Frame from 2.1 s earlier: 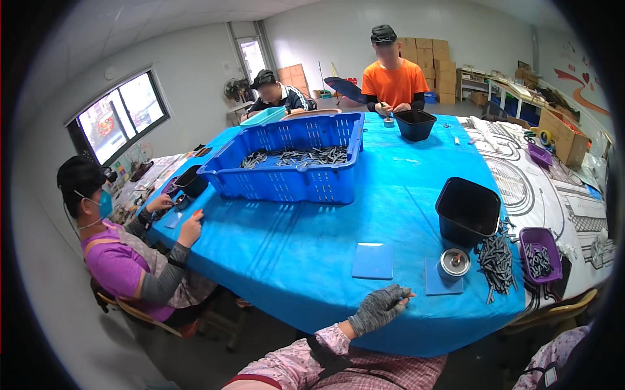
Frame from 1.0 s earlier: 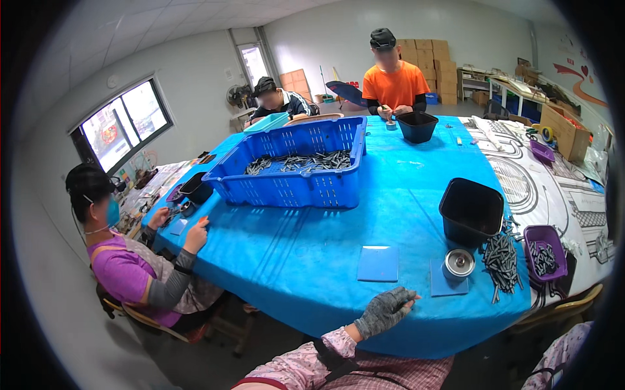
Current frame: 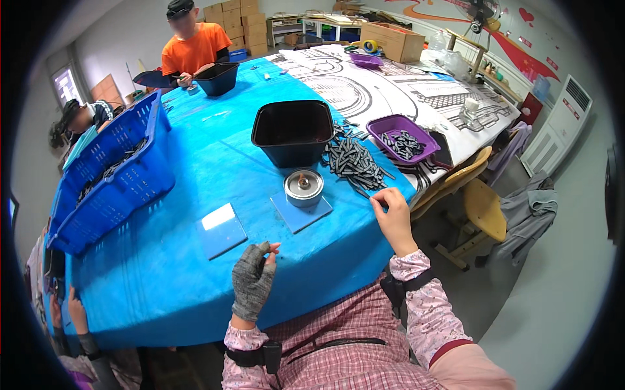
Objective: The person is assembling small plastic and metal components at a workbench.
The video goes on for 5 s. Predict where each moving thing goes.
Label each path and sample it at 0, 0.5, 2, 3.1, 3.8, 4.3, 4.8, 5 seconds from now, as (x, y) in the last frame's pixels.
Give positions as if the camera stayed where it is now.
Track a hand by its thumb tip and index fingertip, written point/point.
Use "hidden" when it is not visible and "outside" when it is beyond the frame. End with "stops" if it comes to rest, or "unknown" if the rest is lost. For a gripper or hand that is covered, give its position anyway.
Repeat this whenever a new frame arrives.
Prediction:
black and grey striped strip: (374, 199) (334, 217) (309, 244) (314, 177) (313, 178) (330, 180) (331, 196) (331, 203)
left hand: (275, 256)/(279, 246) (276, 253)/(273, 237) (305, 252)/(296, 246) (285, 246)/(275, 262) (286, 246)/(278, 261) (265, 245)/(272, 248) (295, 269)/(296, 231) (299, 269)/(309, 238)
right hand: (374, 203)/(378, 199) (351, 219)/(348, 212) (320, 246)/(314, 240) (319, 178)/(323, 176) (320, 179)/(324, 177) (337, 179)/(334, 181) (293, 273)/(288, 266) (295, 271)/(289, 265)

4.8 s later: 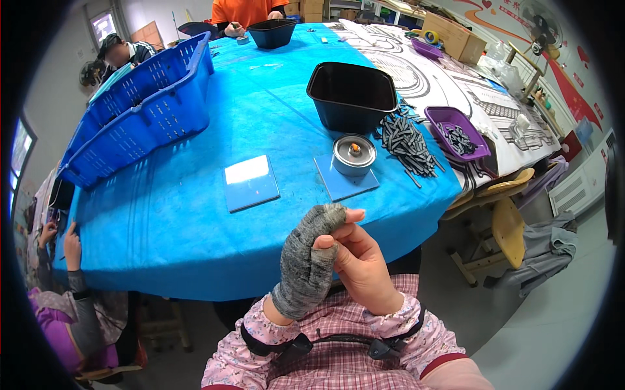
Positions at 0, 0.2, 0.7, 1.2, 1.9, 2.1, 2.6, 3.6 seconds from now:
black and grey striped strip: (385, 171) (384, 179) (382, 199) hidden hidden hidden hidden hidden
black and grey striped strip: (413, 178) (413, 178) (413, 178) (413, 178) (342, 220) (333, 219) (336, 229) (367, 150)
left hand: (344, 243)/(348, 199) (349, 243)/(361, 210) (319, 234)/(313, 187) (309, 227)/(315, 211) (331, 230)/(328, 216) (327, 231)/(323, 224) (330, 237)/(323, 224) (314, 208)/(309, 229)
right hand: (333, 246)/(327, 238) (334, 244)/(328, 237) (394, 199)/(388, 199) (442, 172)/(447, 167) (362, 234)/(362, 223) (348, 239)/(350, 220) (349, 236)/(345, 227) (377, 153)/(381, 152)

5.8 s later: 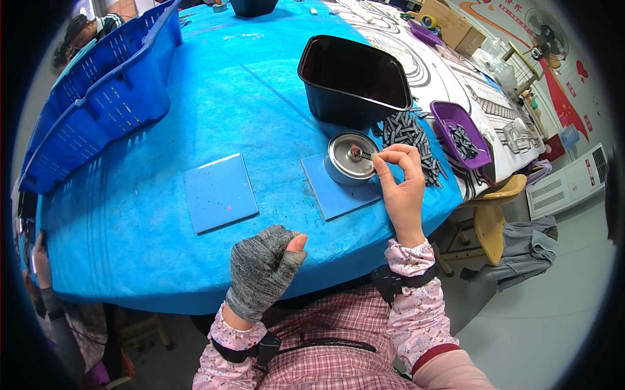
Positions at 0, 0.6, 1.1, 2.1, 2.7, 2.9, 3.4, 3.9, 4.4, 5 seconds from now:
black and grey striped strip: hidden (365, 153) (344, 258) (353, 245) hidden hidden hidden hidden hidden hidden
black and grey striped strip: (442, 170) (442, 170) (442, 170) (442, 170) (442, 170) (442, 169) (364, 254) (333, 278) (338, 275) (339, 276)
left hand: (308, 238)/(301, 252) (306, 234)/(297, 253) (343, 284)/(321, 222) (247, 243)/(300, 201) (290, 244)/(305, 226) (292, 244)/(304, 225) (331, 261)/(331, 237) (323, 267)/(311, 253) (332, 279)/(322, 263) (330, 279)/(323, 268)

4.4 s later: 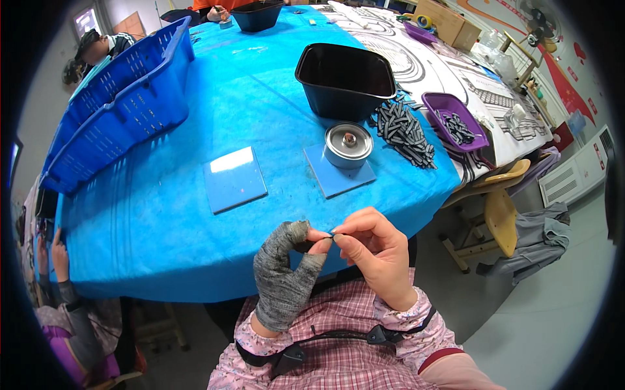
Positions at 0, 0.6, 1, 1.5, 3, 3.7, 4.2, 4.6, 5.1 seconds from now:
black and grey striped strip: (331, 235) (333, 236) (347, 190) (356, 136) (355, 140) (354, 141) (344, 179) (330, 231) hidden
left hand: (329, 244)/(319, 229) (327, 245)/(320, 234) (316, 226)/(311, 208) (286, 209)/(296, 233) (296, 212)/(296, 240) (298, 213)/(296, 240) (291, 215)/(292, 205) (333, 248)/(338, 197) (332, 257)/(347, 211)
right hand: (341, 242)/(341, 231) (345, 241)/(343, 233) (361, 193)/(362, 193) (369, 139)/(373, 138) (368, 145)/(374, 146) (367, 146)/(373, 147) (360, 178)/(367, 174) (321, 256)/(314, 247) (320, 256)/(313, 248)

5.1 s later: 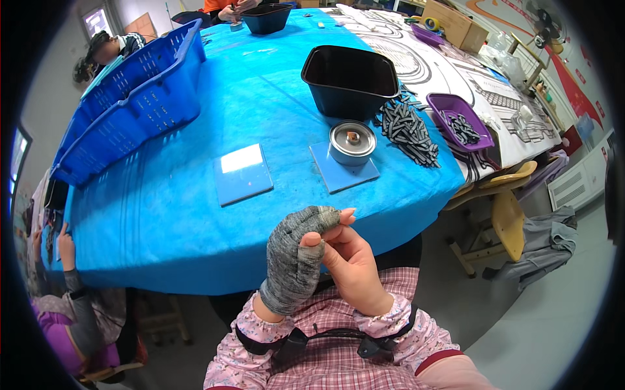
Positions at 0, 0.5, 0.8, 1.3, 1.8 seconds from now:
left hand: (328, 243)/(347, 204) (293, 228)/(339, 205) (272, 205)/(295, 185) (285, 207)/(302, 197) (288, 208)/(304, 198)
right hand: (320, 246)/(314, 239) (314, 241)/(310, 235) (422, 169)/(418, 167) (433, 161)/(442, 154) (439, 161)/(446, 161)

